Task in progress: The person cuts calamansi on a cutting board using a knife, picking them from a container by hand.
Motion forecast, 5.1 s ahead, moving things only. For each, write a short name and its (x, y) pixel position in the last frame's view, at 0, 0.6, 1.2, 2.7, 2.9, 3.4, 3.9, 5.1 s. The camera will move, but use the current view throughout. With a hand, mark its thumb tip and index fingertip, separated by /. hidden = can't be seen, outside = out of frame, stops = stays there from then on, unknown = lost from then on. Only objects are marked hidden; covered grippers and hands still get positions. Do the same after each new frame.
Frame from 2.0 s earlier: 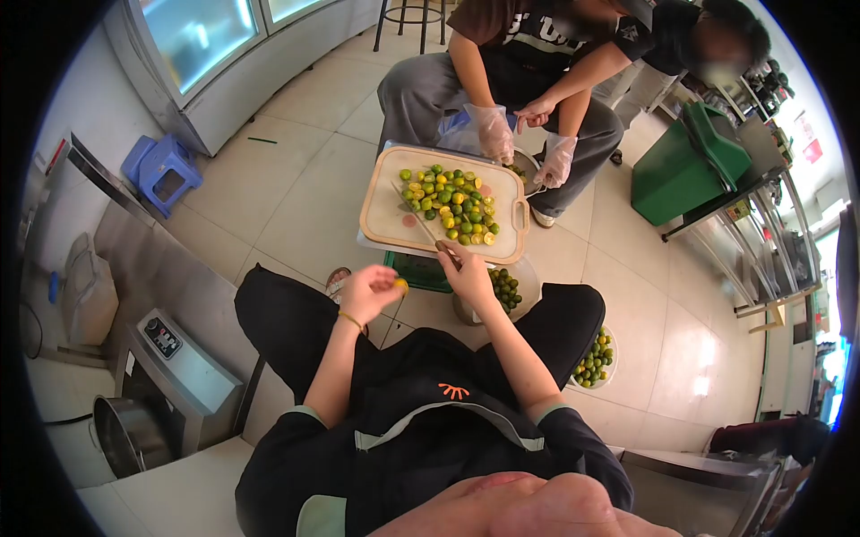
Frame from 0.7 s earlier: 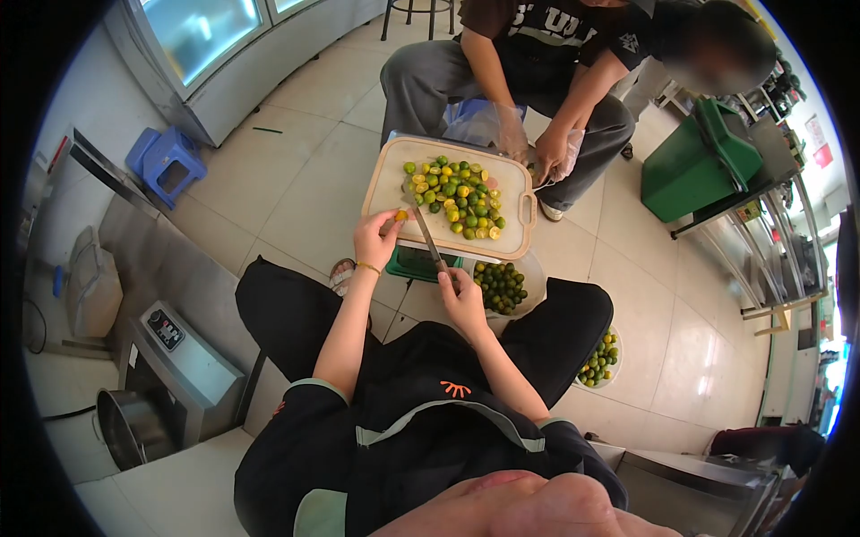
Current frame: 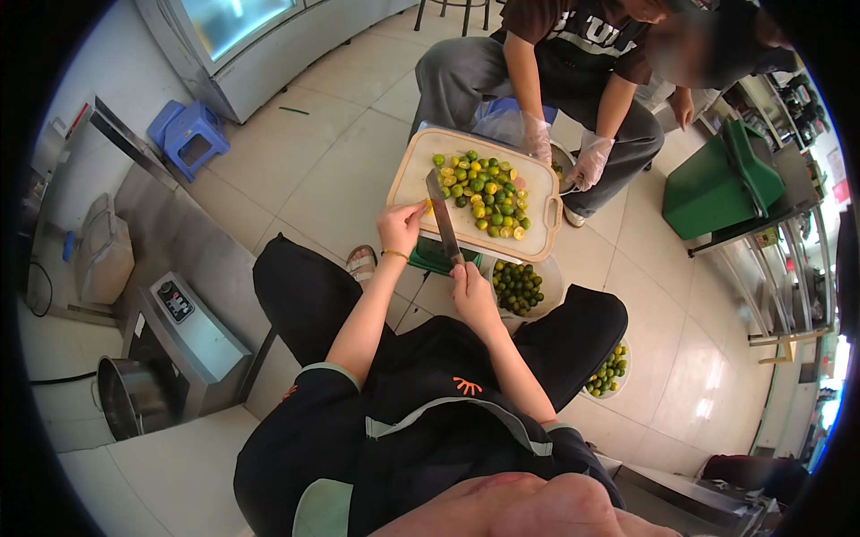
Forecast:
kitchen knife: (445, 226) (440, 225) (438, 220) (493, 274) (493, 257) (444, 225) (437, 224) (426, 210)
green calamansi: hidden hidden hidden hidden hidden (393, 202) (413, 206) (419, 204)
left hand: (421, 209)/(423, 203) (418, 212)/(423, 205) (418, 205)/(421, 197) (503, 300)/(503, 289) (505, 304)/(503, 294) (392, 206)/(386, 195) (409, 208)/(411, 201) (410, 206)/(412, 201)
right hand: (459, 266)/(458, 274) (449, 258)/(453, 269) (450, 250)/(455, 262) (502, 309)/(507, 312) (506, 301)/(511, 307) (454, 257)/(459, 265) (453, 260)/(452, 272) (435, 237)/(436, 258)

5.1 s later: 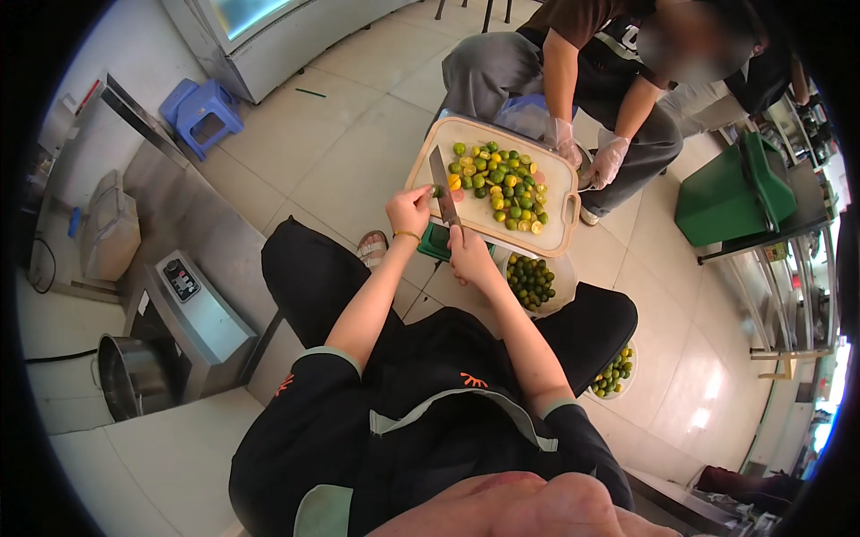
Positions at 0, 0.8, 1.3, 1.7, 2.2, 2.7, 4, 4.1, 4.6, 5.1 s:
kitchen knife: (446, 199) (461, 210) (460, 220) (495, 225) (518, 251) (521, 275) (482, 234) (482, 230) (499, 227) (492, 237)
left hand: (428, 194)/(431, 188) (438, 191)/(434, 187) (430, 181)/(431, 179) (415, 205)/(412, 205) (519, 290)/(515, 281) (506, 296)/(501, 288) (456, 210)/(452, 203) (455, 206)/(450, 201) (462, 211)/(463, 199) (466, 210)/(462, 207)
right hand: (453, 226)/(453, 247) (473, 245)/(480, 256) (469, 256)/(478, 269) (507, 270)/(511, 284) (517, 283)/(523, 285) (514, 285)/(520, 287) (493, 275)/(493, 288) (491, 273)/(492, 286) (506, 274)/(504, 286) (500, 282)/(498, 294)

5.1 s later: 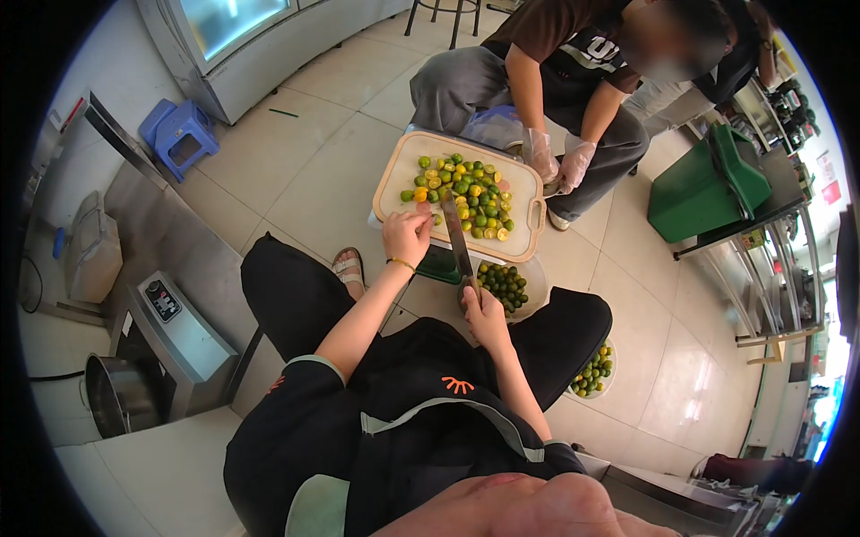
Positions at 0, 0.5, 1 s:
kitchen knife: (458, 246) (450, 243) (443, 228)
right hand: (468, 288)/(468, 301) (457, 280)/(458, 291) (445, 257)/(451, 270)

